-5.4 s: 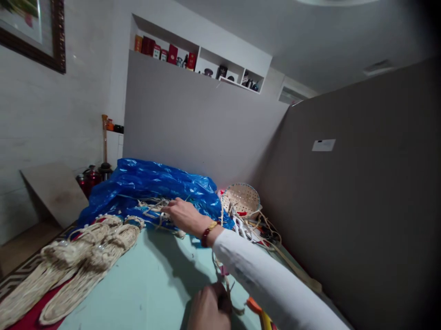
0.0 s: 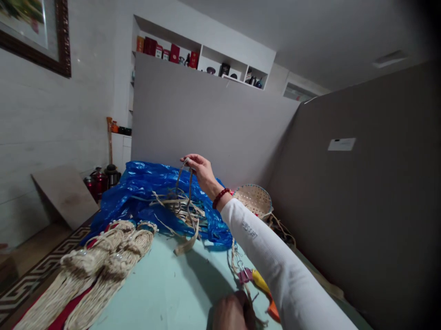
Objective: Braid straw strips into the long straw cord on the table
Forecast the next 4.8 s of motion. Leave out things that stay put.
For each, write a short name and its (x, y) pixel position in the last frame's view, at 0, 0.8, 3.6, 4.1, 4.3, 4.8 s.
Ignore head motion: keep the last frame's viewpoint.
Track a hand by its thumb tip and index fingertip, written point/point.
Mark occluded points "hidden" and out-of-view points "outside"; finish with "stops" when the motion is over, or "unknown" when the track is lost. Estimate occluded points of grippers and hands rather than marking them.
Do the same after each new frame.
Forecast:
long bent straw strip: (190, 188) (192, 184) (178, 220) (178, 220) hidden hidden
bunch of loose straw strips: (182, 210) (182, 210) (182, 210) (175, 203) (172, 207) (186, 202)
right hand: (187, 160)/(187, 159) (202, 154)/(198, 152) (200, 198)/(203, 195) (189, 205)/(187, 207) (186, 217)/(184, 216) (199, 211)/(200, 207)

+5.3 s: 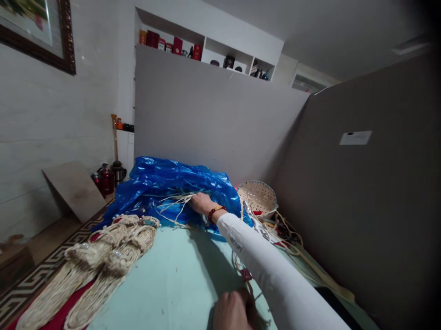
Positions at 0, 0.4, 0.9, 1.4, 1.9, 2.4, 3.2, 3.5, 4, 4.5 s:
braided straw cord: (234, 258) (234, 257) (235, 255) (234, 258) (234, 255) (233, 256) (235, 254) (236, 254) (245, 251) (250, 254)
pink binder clip: (246, 274) (246, 274) (247, 272) (246, 274) (246, 272) (246, 273) (247, 272) (248, 272) (247, 266) (252, 266)
wide flat straw strip: hidden hidden hidden hidden (188, 180) (185, 193) (192, 171) (212, 198) (317, 297) (264, 322)
left hand: (248, 312)/(255, 311) (248, 312)/(252, 310) (250, 314)/(256, 309) (251, 318)/(259, 310) (251, 317)/(258, 310) (251, 316)/(255, 309) (249, 316)/(256, 308) (249, 309)/(259, 310) (256, 299)/(250, 311) (263, 306)/(252, 313)
right hand: (189, 207)/(191, 203) (187, 198)/(189, 196) (190, 191)/(189, 195) (183, 195)/(180, 197) (188, 179)/(185, 173) (191, 196)/(185, 194) (191, 166)/(185, 169) (214, 187)/(208, 192) (298, 303)/(295, 304) outside

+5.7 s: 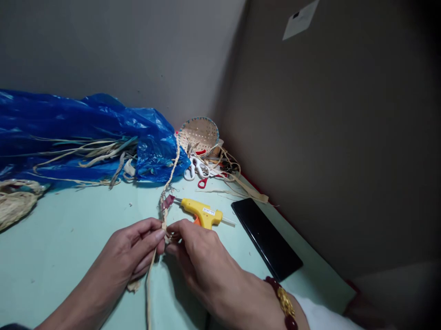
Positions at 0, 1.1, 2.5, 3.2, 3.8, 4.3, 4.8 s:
wide flat straw strip: (170, 238) (175, 234) hidden (154, 282) (140, 295) (140, 294) (153, 293)
left hand: (172, 233)/(164, 242) (179, 238)/(177, 234) (178, 238)/(173, 244) (176, 234)/(176, 233) (158, 237)/(156, 223) (162, 238)/(156, 241) (160, 241)/(155, 255)
right hand: (176, 247)/(170, 244) (183, 242)/(185, 248) (172, 267)/(171, 267) (182, 234)/(170, 234) (159, 242)/(160, 259) (161, 236)/(160, 256) (166, 238)/(164, 250)

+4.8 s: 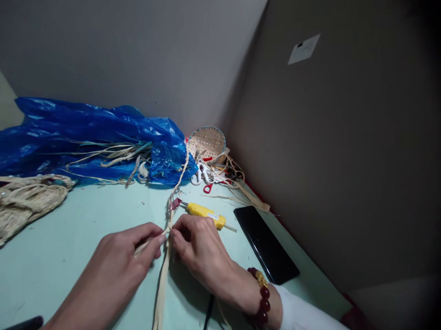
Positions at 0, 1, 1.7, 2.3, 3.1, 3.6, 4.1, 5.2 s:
wide flat straw strip: (163, 280) hidden (153, 284) (150, 272) (136, 280) (142, 280) (148, 281) (154, 286)
left hand: (170, 236)/(164, 248) (169, 252)/(178, 248) (161, 229)/(146, 238) (180, 225)/(170, 223) (178, 228)/(173, 222) (169, 230)/(172, 238) (179, 228)/(172, 242) (179, 236)/(173, 248)
right hand: (175, 234)/(173, 244) (180, 234)/(178, 238) (177, 226)/(179, 238) (178, 228)/(176, 239) (177, 227)/(177, 236) (175, 227)/(174, 233) (181, 231)/(179, 240) (184, 239)/(185, 246)

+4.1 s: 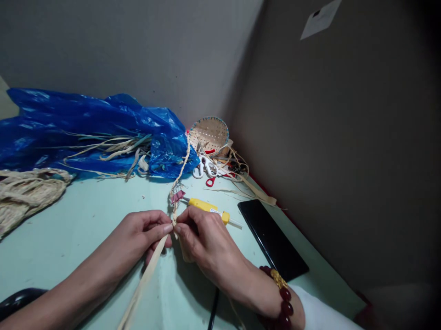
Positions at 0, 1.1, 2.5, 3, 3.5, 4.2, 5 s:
wide flat straw strip: (146, 278) (152, 283) (134, 299) (143, 282) (168, 277) (180, 282) (189, 300)
left hand: (178, 223)/(172, 237) (179, 231)/(172, 243) (175, 229)/(173, 240) (174, 231)/(166, 247) (173, 238)/(167, 255) (176, 241)/(171, 266) (178, 227)/(164, 243)
right hand: (180, 225)/(178, 235) (184, 233)/(185, 241) (176, 226)/(178, 239) (176, 233)/(175, 243) (176, 233)/(171, 242) (178, 235)/(173, 237) (183, 246)/(178, 253)

